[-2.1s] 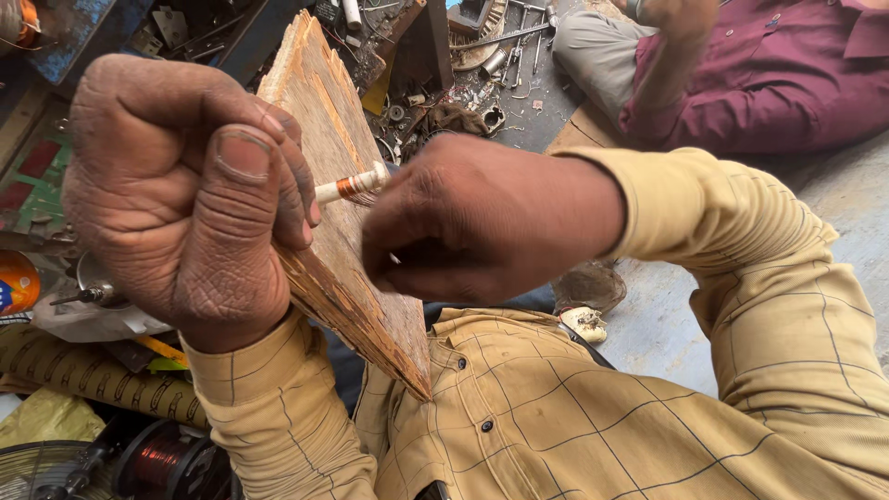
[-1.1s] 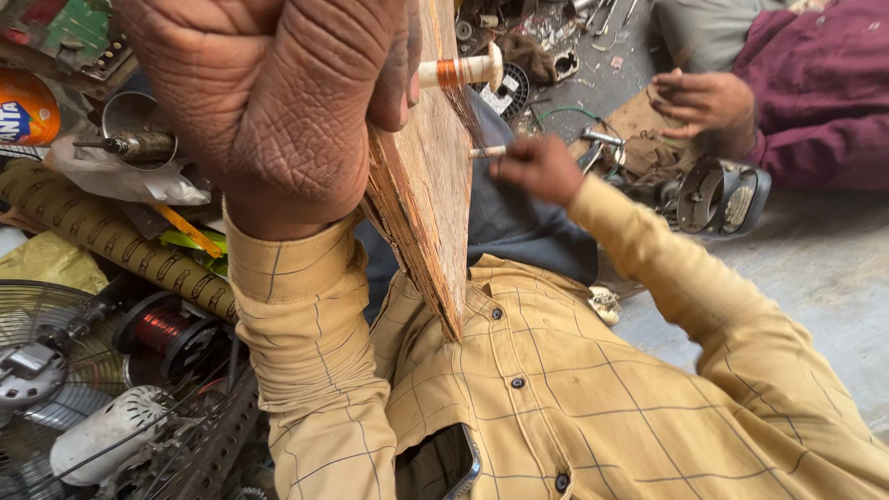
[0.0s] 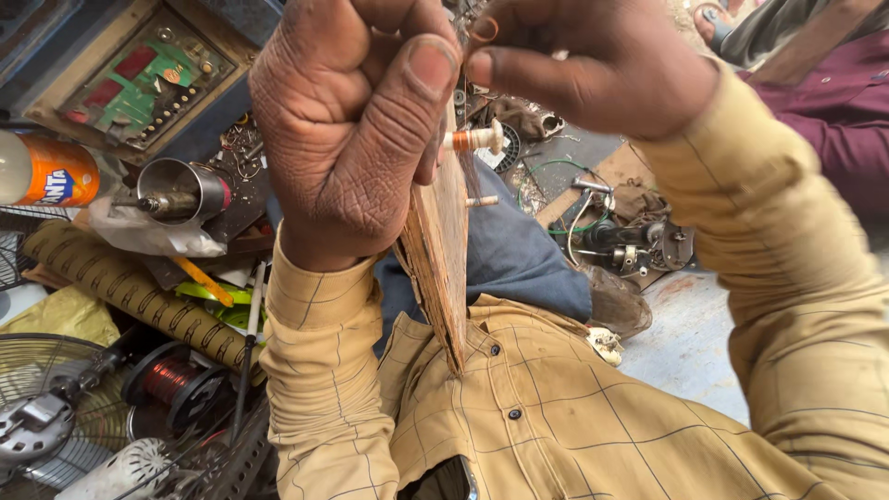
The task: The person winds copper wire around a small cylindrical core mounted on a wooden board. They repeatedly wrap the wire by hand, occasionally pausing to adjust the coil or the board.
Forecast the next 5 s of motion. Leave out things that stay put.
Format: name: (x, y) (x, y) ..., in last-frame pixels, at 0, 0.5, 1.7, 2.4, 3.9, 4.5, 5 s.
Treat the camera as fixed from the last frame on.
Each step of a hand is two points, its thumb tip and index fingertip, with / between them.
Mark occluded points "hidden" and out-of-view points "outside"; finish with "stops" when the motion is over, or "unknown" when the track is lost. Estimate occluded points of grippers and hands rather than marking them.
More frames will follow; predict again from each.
wooden board with winding pegs: (442, 208) (444, 176) (474, 178) (481, 193) (466, 186) (475, 194) (466, 178)
copper wire coil: (464, 153) (435, 161) (457, 164) hidden (452, 156) (481, 159) (427, 169)
left hand: (426, 42)/(428, 37) (379, 29)/(381, 21) (430, 58)/(415, 65) (432, 41)/(404, 58) (409, 52)/(426, 46) (439, 44)/(426, 56) (389, 59)/(374, 53)
right hand: (485, 79)/(484, 73) (489, 169)/(496, 176) (505, 268)/(500, 260) (481, 151)/(479, 129) (506, 269)/(505, 260) (503, 160)/(476, 146) (487, 143)/(480, 133)

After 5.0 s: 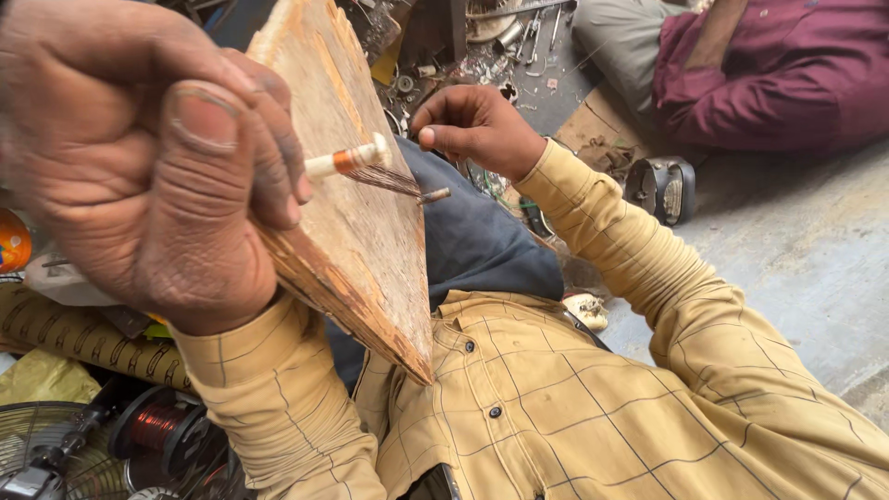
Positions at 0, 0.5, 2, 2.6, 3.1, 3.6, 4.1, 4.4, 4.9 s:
wooden board with winding pegs: (350, 201) (369, 197) (368, 210) (354, 203) (343, 228) (346, 232) (326, 238) (327, 232) (360, 215)
copper wire coil: (367, 174) (372, 181) (383, 175) (367, 175) (385, 160) (363, 171) (385, 157) (383, 144) (376, 161)
left hand: (209, 96)/(213, 85) (236, 106)/(254, 90) (249, 77)/(256, 95) (207, 99)/(222, 86) (214, 87)/(225, 41) (254, 90)/(250, 60) (191, 78)/(240, 89) (186, 86)/(246, 124) (219, 84)/(229, 72)
right hand: (422, 137)/(415, 127) (428, 140)/(426, 131) (348, 58)/(353, 68) (437, 174)/(443, 179) (455, 261)/(452, 253) (429, 243)/(412, 233) (438, 166)/(442, 171) (456, 227)/(455, 224) (465, 240)/(464, 235)

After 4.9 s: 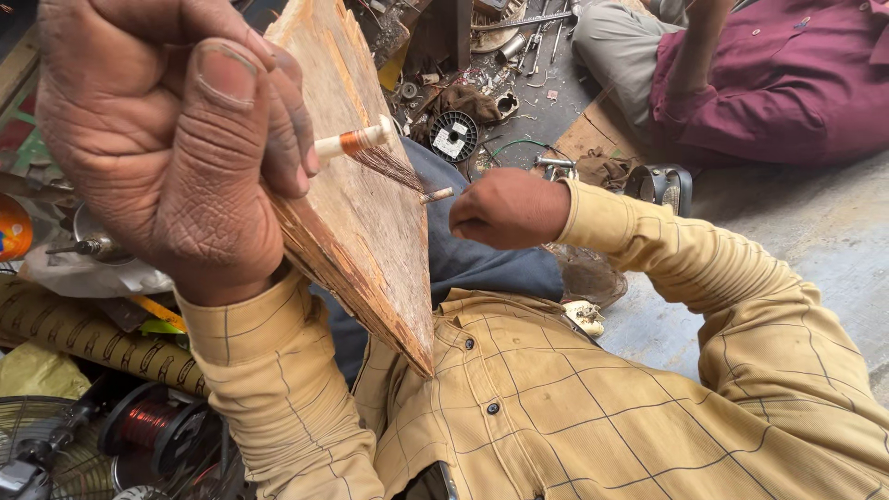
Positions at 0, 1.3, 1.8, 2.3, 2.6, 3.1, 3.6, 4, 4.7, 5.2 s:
wooden board with winding pegs: (361, 194) (361, 194) (357, 204) (359, 231) (352, 256) (344, 269) (344, 269) (334, 278) (344, 263) (345, 250)
copper wire coil: (375, 158) (376, 161) (378, 166) (379, 176) (379, 181) (405, 170) (410, 171) (351, 207) (359, 190) (360, 185)
left hand: (229, 59)/(236, 53) (238, 65)/(238, 60) (244, 72)/(256, 80) (277, 65)/(288, 93) (277, 85)/(289, 111) (282, 92)/(295, 111) (291, 97)/(312, 115) (284, 96)/(303, 113) (284, 83)/(301, 101) (285, 77)/(301, 100)
right hand: (463, 237)/(462, 231) (458, 279)/(455, 274) (428, 287)/(421, 271) (374, 194)/(360, 165) (377, 141)/(371, 116) (440, 160)/(444, 164) (435, 137)/(436, 139) (494, 151)/(534, 97) (516, 234)/(519, 235) (517, 231)/(524, 237)

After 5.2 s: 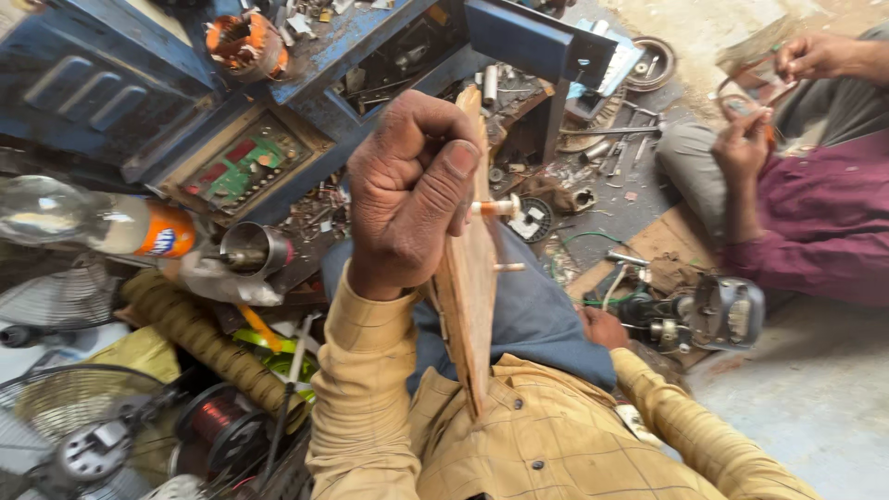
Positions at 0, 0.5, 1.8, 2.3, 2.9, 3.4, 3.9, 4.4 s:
wooden board with winding pegs: (469, 264) (468, 263) (458, 254) (459, 251) (445, 256) (447, 265) (452, 277) (473, 285)
copper wire coil: (492, 221) (492, 222) (490, 215) (493, 202) (498, 186) (496, 202) (493, 216) (504, 240)
left hand: (467, 144)/(468, 158) (466, 149)/(468, 164) (452, 148)/(470, 176) (425, 164)/(442, 191) (421, 173)/(441, 192) (447, 161)/(467, 182) (473, 144)/(490, 171) (502, 146)/(502, 156)
right hand: (573, 301)/(578, 308) (569, 299)/(576, 302) (543, 189)/(525, 179) (524, 223)/(530, 230) (524, 283)/(514, 265) (535, 324)/(529, 307) (543, 282)/(535, 274) (544, 226)/(522, 222)

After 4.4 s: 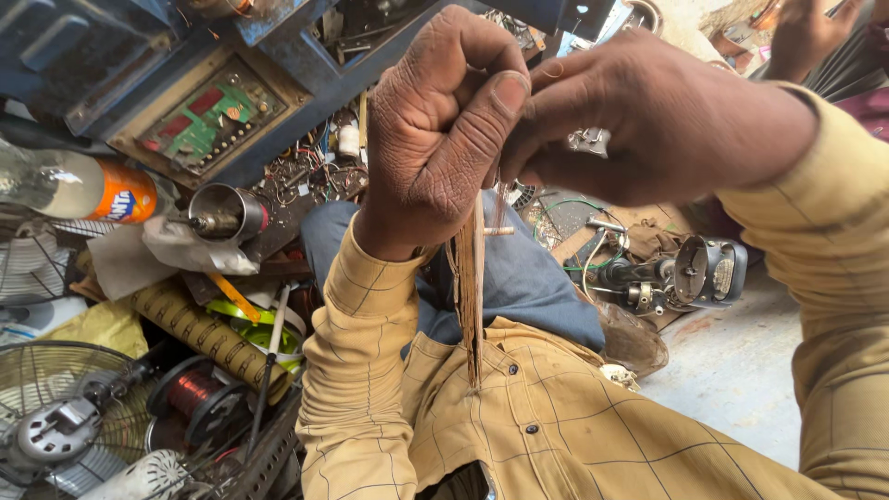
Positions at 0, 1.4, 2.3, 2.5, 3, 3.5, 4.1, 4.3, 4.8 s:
wooden board with winding pegs: (469, 239) (498, 170) (488, 180) (470, 189) (469, 189) (491, 185) (500, 180) (499, 180) (497, 188)
copper wire coil: (500, 194) (480, 177) (475, 174) (486, 168) (485, 167) (481, 172) (486, 171) (490, 166) (500, 164)
left hand: (502, 82)/(502, 95) (481, 54)/(465, 73) (473, 55)/(478, 71) (467, 78)/(480, 109) (459, 80)/(475, 111) (482, 68)/(479, 65) (486, 66)/(480, 53) (482, 65)/(478, 57) (493, 67)/(484, 75)
right hand: (542, 179)/(520, 174) (514, 127)/(511, 117) (505, 188)/(505, 178) (511, 206)/(503, 194) (512, 258)/(502, 246) (529, 262)/(535, 260) (521, 277)/(520, 273) (524, 286)/(521, 283) (538, 263)/(531, 259)

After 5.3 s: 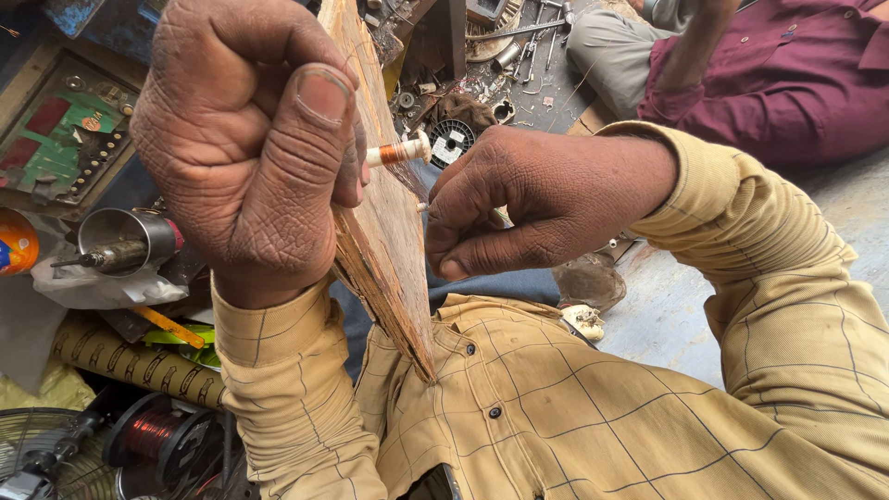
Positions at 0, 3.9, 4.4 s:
wooden board with winding pegs: (383, 208) (446, 232) (373, 286)
left hand: (324, 67)/(322, 86) (477, 16)/outside (402, 37)/outside

